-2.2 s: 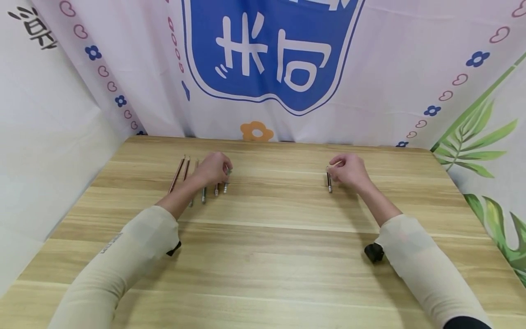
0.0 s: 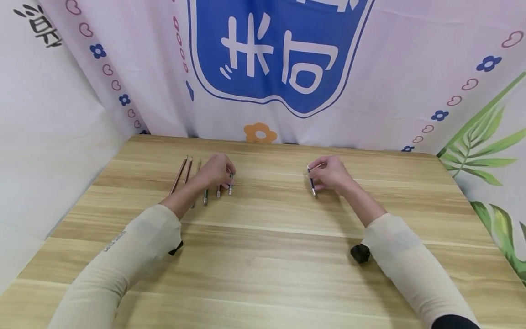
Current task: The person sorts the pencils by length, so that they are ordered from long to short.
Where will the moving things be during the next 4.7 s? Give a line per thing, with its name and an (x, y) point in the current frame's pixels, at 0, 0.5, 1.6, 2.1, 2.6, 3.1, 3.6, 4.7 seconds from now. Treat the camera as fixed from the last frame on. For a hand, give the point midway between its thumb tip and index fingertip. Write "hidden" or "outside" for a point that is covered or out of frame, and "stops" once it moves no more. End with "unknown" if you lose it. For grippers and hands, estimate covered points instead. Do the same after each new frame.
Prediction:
short dark blue pencil: (311, 181) (298, 181) (278, 181) (266, 180) (259, 180) (250, 182) (246, 181) (240, 181)
right hand: (302, 172) (289, 172) (269, 172) (257, 172) (250, 172) (241, 174) (236, 172) (235, 172)

